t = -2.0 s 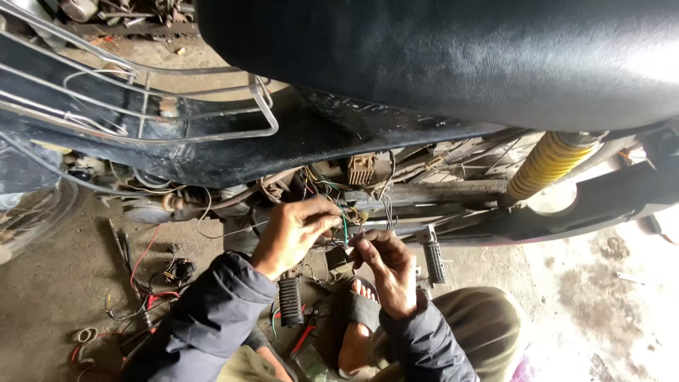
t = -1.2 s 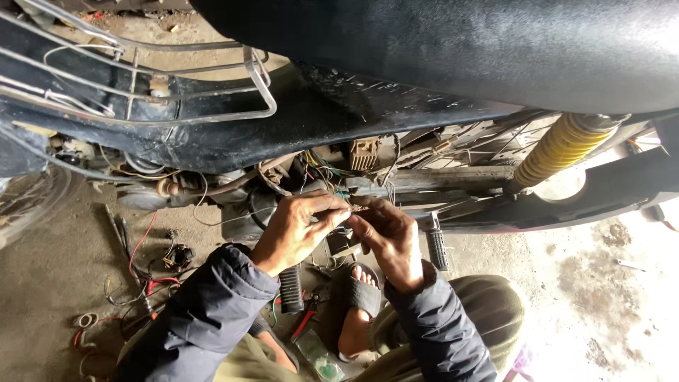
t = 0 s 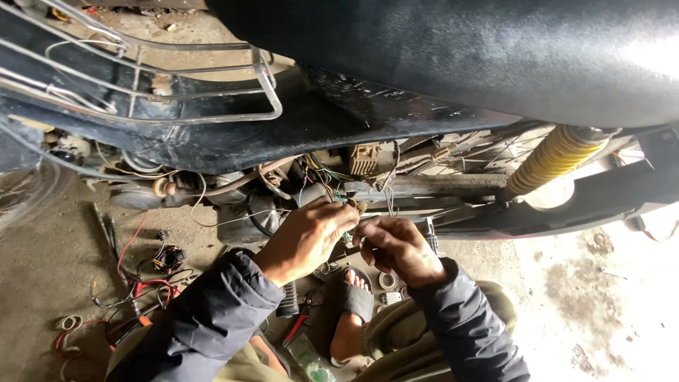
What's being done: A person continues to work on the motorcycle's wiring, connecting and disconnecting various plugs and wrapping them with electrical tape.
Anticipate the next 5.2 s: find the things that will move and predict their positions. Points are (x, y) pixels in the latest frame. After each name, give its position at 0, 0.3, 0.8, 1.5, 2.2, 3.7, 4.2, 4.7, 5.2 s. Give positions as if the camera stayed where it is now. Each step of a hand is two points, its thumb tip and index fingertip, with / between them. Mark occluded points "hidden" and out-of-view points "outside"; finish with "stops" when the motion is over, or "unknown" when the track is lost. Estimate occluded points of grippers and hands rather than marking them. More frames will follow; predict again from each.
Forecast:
green spliced wire: (347, 220) (350, 217) (347, 217) (347, 214) (349, 211) (342, 206) stops
left hand: (350, 229)/(353, 225) (351, 231)/(357, 225) (345, 234)/(354, 215) (332, 239)/(348, 229) (334, 238)/(337, 236) (338, 242)/(347, 237) (337, 242)/(346, 238) (338, 242)/(350, 236) (340, 247)/(355, 234)
right hand: (368, 234)/(357, 242) (353, 242)/(355, 240) (352, 241)/(359, 228) (348, 253)/(363, 250) (364, 236)/(351, 234) (364, 243)/(357, 235) (357, 251)/(362, 229) (366, 225)/(373, 256) (362, 249)/(358, 249)

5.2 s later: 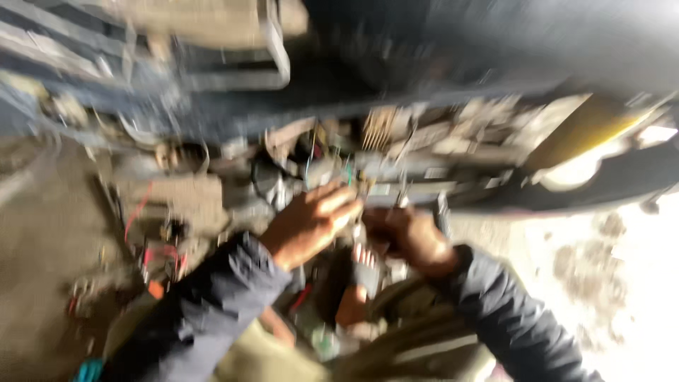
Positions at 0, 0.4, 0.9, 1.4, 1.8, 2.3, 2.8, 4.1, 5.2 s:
black electrical tape roll: (398, 259) (398, 259) (398, 259) (398, 259) (393, 251) (520, 307) (469, 278) (415, 248) (381, 250)
green spliced wire: (351, 177) (351, 178) (353, 184) (339, 184) stops
left hand: (347, 221)/(363, 208) (348, 211)/(356, 205) (326, 212)/(355, 198) (325, 242)/(340, 215) (315, 222)/(323, 212) (315, 210)/(324, 206) (309, 220)/(318, 220) (322, 264)/(324, 255) (326, 282)/(328, 271)
right hand: (369, 224)/(366, 223) (360, 218)/(361, 202) (360, 211)/(364, 230) (385, 256)/(383, 263) (372, 264)/(377, 258) (364, 295)/(356, 266) (357, 268)/(351, 255) (351, 291)/(344, 275) (353, 294)/(341, 283)

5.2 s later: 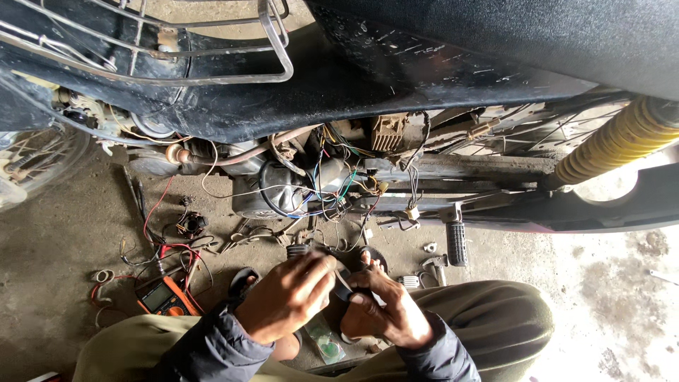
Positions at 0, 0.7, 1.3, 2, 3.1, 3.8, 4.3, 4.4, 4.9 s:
black electrical tape roll: (339, 283) (336, 280) (302, 242) (342, 217) (341, 219) (392, 193) (377, 180) (375, 184) (358, 202)
green spliced wire: (347, 188) (347, 188) (347, 188) (376, 200) (373, 201) (381, 223) (381, 218) (378, 218) (382, 192)
left hand: (331, 288)/(333, 277) (323, 262)/(327, 263) (300, 253)/(306, 263) (353, 233)/(343, 211) (353, 240)/(346, 217) (378, 224)/(380, 172) (376, 196)/(394, 173) (366, 196)/(383, 174) (355, 220)/(361, 189)
right hand: (356, 304)/(346, 290) (347, 305)/(339, 298) (348, 233)/(362, 215) (381, 236)/(380, 235) (376, 230)/(375, 224) (383, 222)/(383, 214) (387, 217)/(388, 203) stops

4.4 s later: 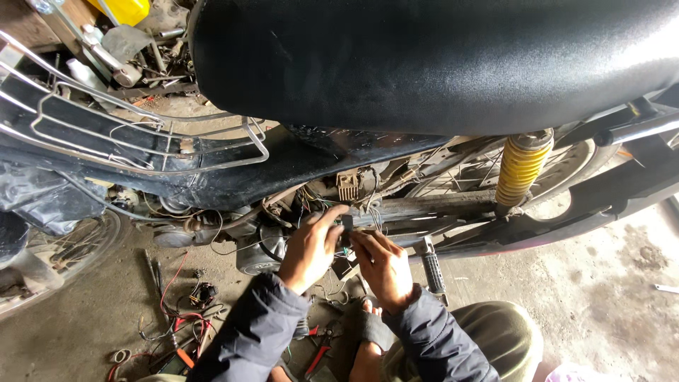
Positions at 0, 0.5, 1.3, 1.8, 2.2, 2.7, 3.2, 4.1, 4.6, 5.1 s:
black electrical tape roll: (343, 224) (333, 242) (334, 245) (331, 250) (355, 226) (319, 219) (346, 245) (337, 252) (318, 220) (317, 223)
green spliced wire: (344, 247) (344, 227) (343, 227) (336, 222) stops
left hand: (337, 235)/(347, 215) (334, 258)/(333, 229) (331, 239)/(336, 234) (328, 231)/(332, 231) (326, 236)/(331, 238) (314, 239)/(329, 229) (319, 241)/(325, 239) (318, 238)/(325, 236) (309, 238)/(328, 230) (317, 236)/(321, 232)
right hand: (351, 245)/(349, 240) (353, 245)/(351, 239) (349, 239)/(346, 234) (338, 248)/(333, 240) (357, 242)/(342, 235) (346, 248)/(349, 236) (347, 255)/(340, 241) (341, 252)/(333, 244) (344, 234)/(346, 221) (331, 239)/(329, 231)

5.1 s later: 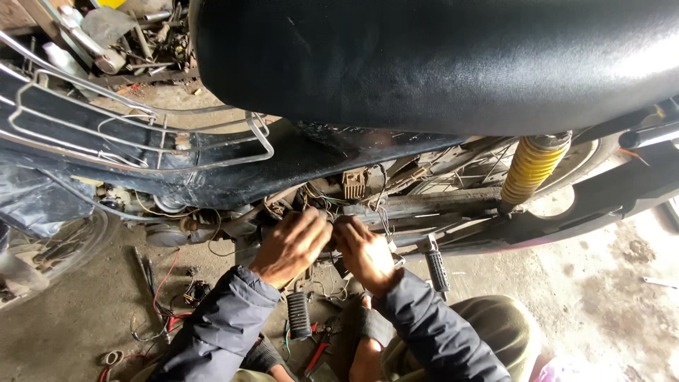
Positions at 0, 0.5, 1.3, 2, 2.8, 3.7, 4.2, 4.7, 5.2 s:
black electrical tape roll: (323, 224) (322, 239) (322, 263) (305, 271) (343, 363) (345, 363) hidden hidden hidden
green spliced wire: (341, 223) (337, 220) (337, 222) (338, 230) (336, 231) (340, 240) stops
left hand: (322, 237)/(327, 233) (332, 256)/(331, 233) (340, 279)/(332, 261) (321, 288)/(318, 271) (362, 377)/(375, 372) (355, 375)/(355, 374) (350, 361)/(340, 342) (337, 282)/(336, 294) (337, 267)/(338, 275)
right hand: (336, 240)/(335, 232) (338, 246)/(337, 240) (334, 257)/(334, 247) (337, 260)/(330, 268) (344, 267)/(335, 256) (359, 256)/(359, 250) (358, 258)/(356, 259) (354, 260)/(362, 273) (357, 254)/(353, 261)

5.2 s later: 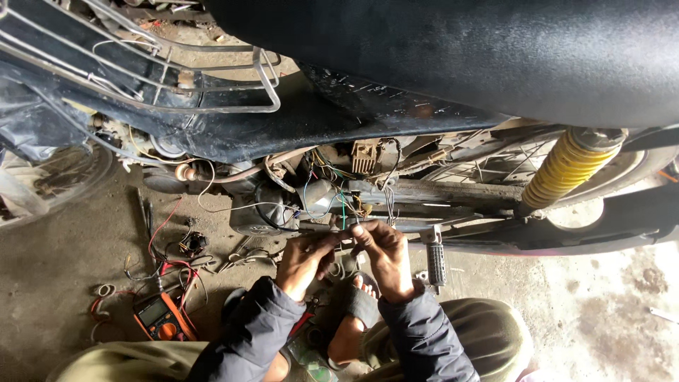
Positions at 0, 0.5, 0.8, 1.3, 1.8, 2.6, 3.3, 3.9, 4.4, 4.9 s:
thin black wire with bare end: (334, 242) (315, 232) (327, 244) (325, 251) (324, 253) (317, 274) (301, 229) (301, 229) (297, 227) (305, 227)
left hand: (334, 240)/(335, 248) (321, 240)/(330, 242) (323, 248)/(328, 240) (312, 248)/(324, 251) (314, 247)/(317, 253) (312, 290)/(302, 274) (295, 237)/(296, 237) (300, 239)/(301, 234) (325, 315)/(325, 317) (321, 335)/(321, 339)
right hand: (357, 230)/(351, 236) (363, 234)/(375, 218) (331, 260)/(331, 248) (331, 264)/(329, 259) (330, 265)/(328, 256) (324, 280)/(320, 275) (313, 237)/(306, 227) (303, 236)/(301, 228) (303, 230)/(299, 226) (302, 236)/(303, 234)

